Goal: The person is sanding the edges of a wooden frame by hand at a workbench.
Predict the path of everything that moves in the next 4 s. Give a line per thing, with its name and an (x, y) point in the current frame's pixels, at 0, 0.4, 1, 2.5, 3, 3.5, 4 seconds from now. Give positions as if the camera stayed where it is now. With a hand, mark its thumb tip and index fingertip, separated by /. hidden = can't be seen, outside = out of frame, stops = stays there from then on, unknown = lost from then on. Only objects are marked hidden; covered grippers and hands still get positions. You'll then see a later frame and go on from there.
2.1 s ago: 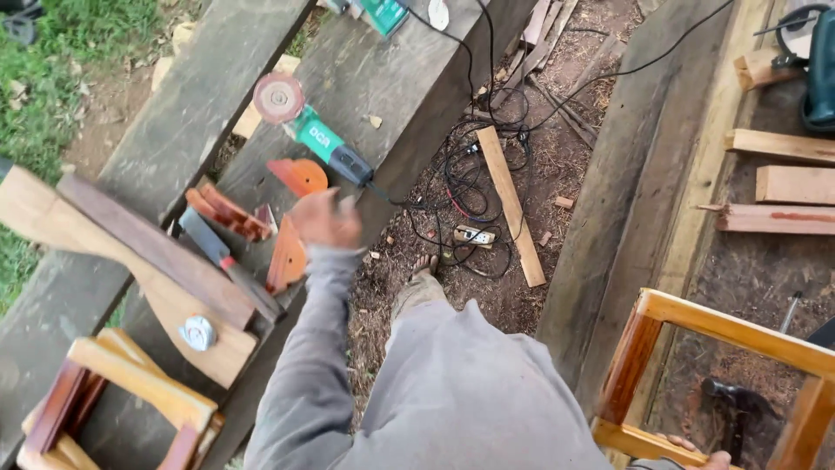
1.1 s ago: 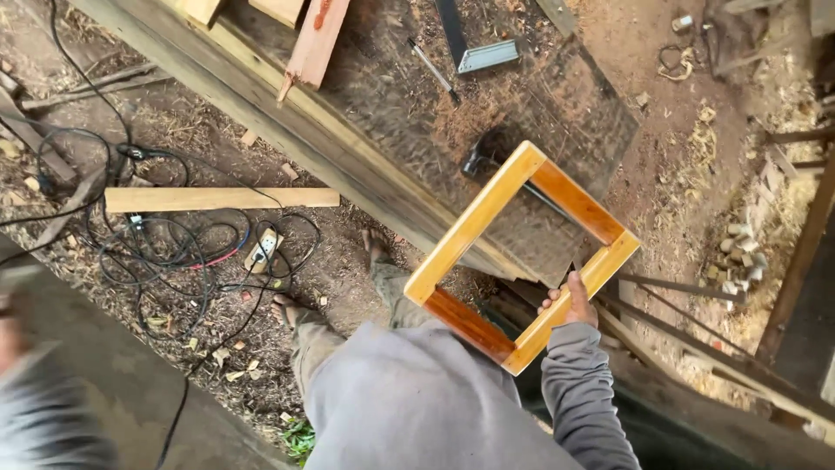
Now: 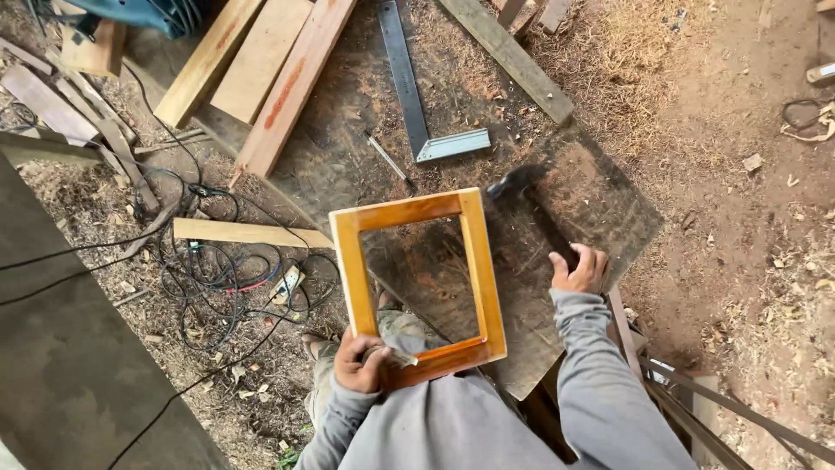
varnished wooden frame: (417, 287) (441, 280) (367, 305) (331, 312) (353, 283) (350, 307) (270, 325)
small piece of sandpaper: (398, 355) (415, 347) (379, 372) (372, 388) (385, 364) (383, 387) (315, 410)
dark claw hammer: (543, 218) (555, 224) (555, 224) (555, 224) (626, 172) outside hidden
metal try square: (417, 117) (417, 117) (461, 77) outside stops
left hand: (386, 349)/(381, 348) (406, 336)/(400, 337) (369, 382)/(365, 383) (349, 400)/(346, 399) (358, 366)/(356, 364) (360, 395)/(353, 396) (310, 403)/(306, 400)
right hand: (552, 255)/(575, 246) (471, 248)/(493, 225) (496, 127)/(500, 103) (492, 118)/(527, 75) (626, 211)/(645, 209) outside (400, 231)/(384, 193)

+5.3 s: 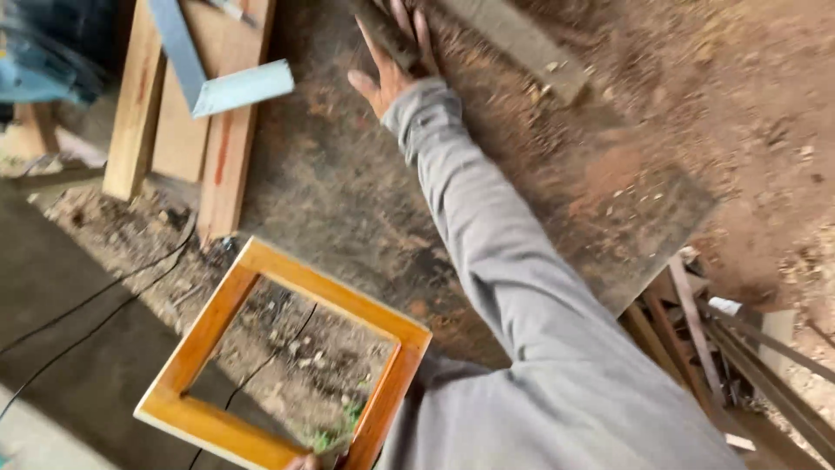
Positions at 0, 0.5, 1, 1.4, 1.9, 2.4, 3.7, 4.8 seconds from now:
varnished wooden frame: hidden hidden hidden (292, 364) (374, 298) (348, 324) (336, 325) (325, 320)
small piece of sandpaper: hidden hidden hidden (328, 450) (399, 373) (387, 401) (387, 384) (302, 340)
right hand: (352, 75)/(366, 12) (623, 169)/(639, 140) (462, 320)/(433, 285) (444, 286)/(419, 247) (434, 304)/(438, 272) (361, 371)/(338, 346) (348, 366)/(326, 344) (343, 373)/(323, 350)

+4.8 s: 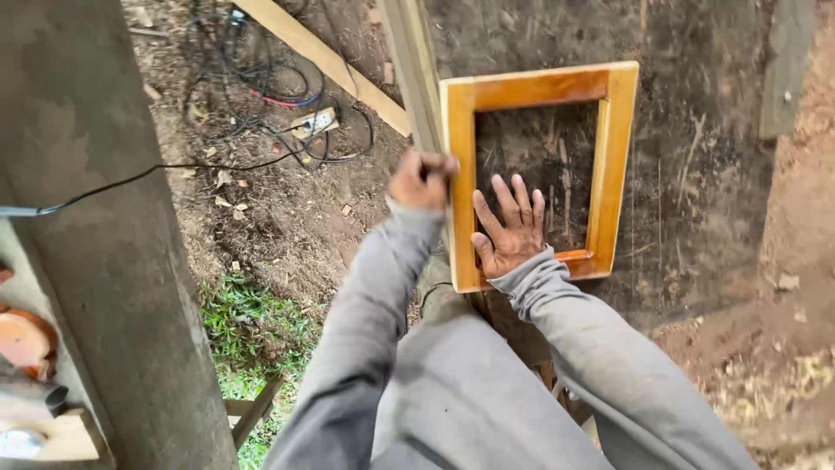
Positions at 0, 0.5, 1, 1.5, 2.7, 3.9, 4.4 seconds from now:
small piece of sandpaper: (437, 167) (438, 198) (439, 183) (433, 98) (445, 197) (459, 105) (454, 128)
left hand: (440, 184)/(443, 185) (442, 174)/(440, 170) (446, 166)/(440, 175) (438, 107)/(438, 113) (437, 194)/(425, 184) (459, 141)/(456, 116) (456, 149)/(457, 120)

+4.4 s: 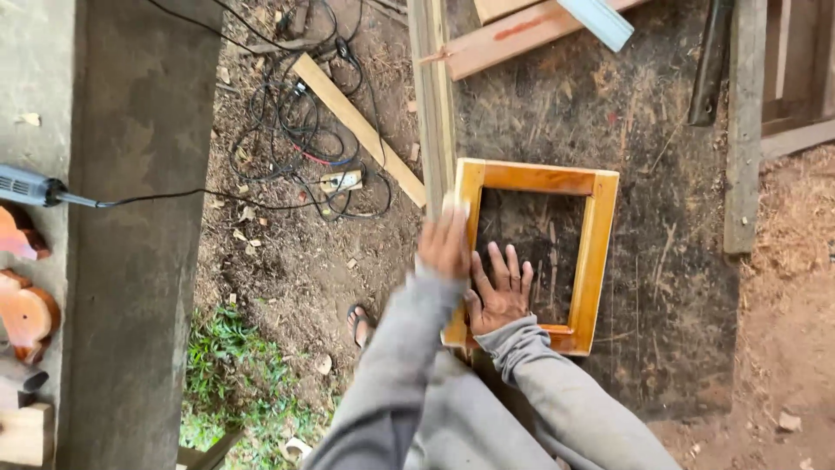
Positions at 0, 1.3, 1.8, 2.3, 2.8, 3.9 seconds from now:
varnished wooden frame: (530, 257) (526, 245) (520, 257) (523, 242) (519, 258) (516, 249)
small piece of sandpaper: (455, 205) (451, 200) (457, 157) (439, 240) (432, 340) (428, 311)
left hand: (455, 222)/(458, 199) (455, 231)/(454, 205) (456, 193)/(456, 163) (440, 266)/(442, 239) (432, 336)/(430, 316) (427, 329)/(426, 310)

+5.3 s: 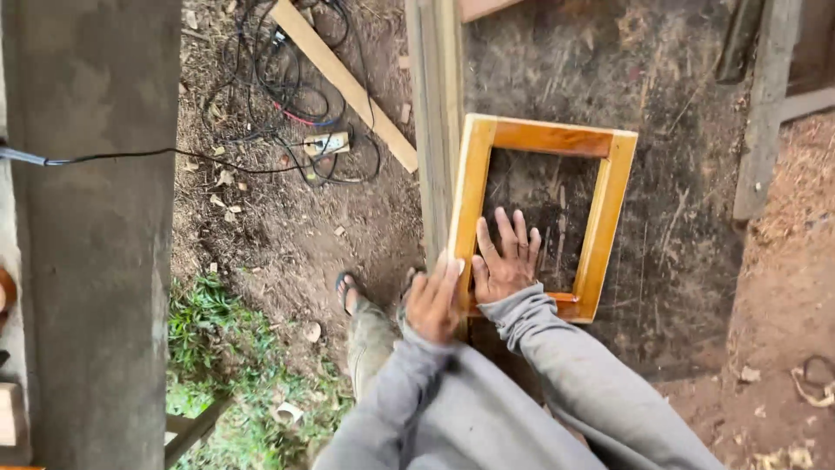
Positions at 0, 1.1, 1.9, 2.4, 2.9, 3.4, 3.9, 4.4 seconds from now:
varnished wooden frame: (541, 219) (543, 216) (520, 212) (523, 248) (536, 256) (546, 243) (540, 242) (545, 233)
small piece of sandpaper: (454, 265) (470, 161) (359, 351) (355, 340) (431, 287) (431, 270) (431, 295) (434, 294)
left hand: (449, 274)/(451, 248) (467, 197)/(469, 158) (360, 365)/(360, 348) (354, 351)/(356, 337) (431, 308)/(428, 290) (427, 297)/(429, 277) (434, 298)/(423, 285) (434, 294)/(424, 286)
right hand: (479, 254)/(484, 217) (479, 259)/(484, 220) (459, 256)/(472, 216) (492, 330)/(500, 283) (465, 287)/(475, 266) (474, 282)/(487, 244) (482, 232)/(520, 182) (476, 198)/(520, 149)

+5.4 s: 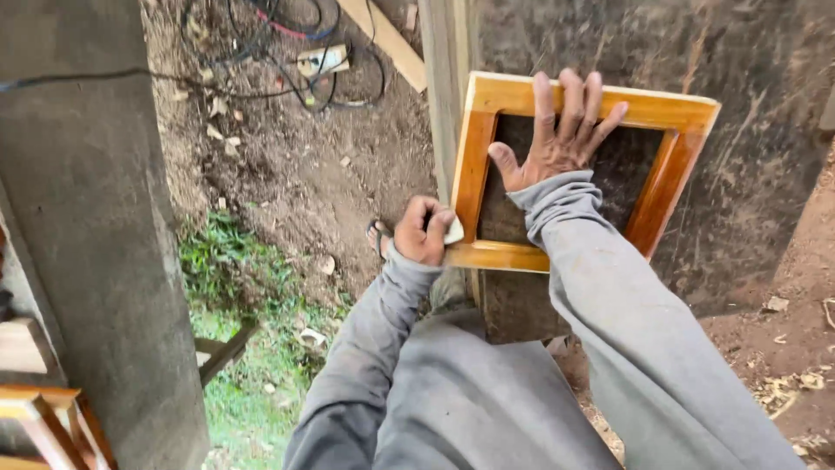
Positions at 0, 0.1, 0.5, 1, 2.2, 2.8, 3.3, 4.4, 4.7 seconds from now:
small piece of sandpaper: (451, 230) (440, 260) (444, 265) (447, 232) (446, 241) (470, 168) (463, 182) (473, 156) (476, 153)
left hand: (446, 223)/(441, 228) (445, 249)/(438, 250) (452, 247)/(440, 250) (448, 225)/(438, 228) (446, 252)/(444, 228) (461, 183)/(459, 152) (468, 178)/(463, 148) (480, 158)/(482, 130) (480, 163)/(483, 134)

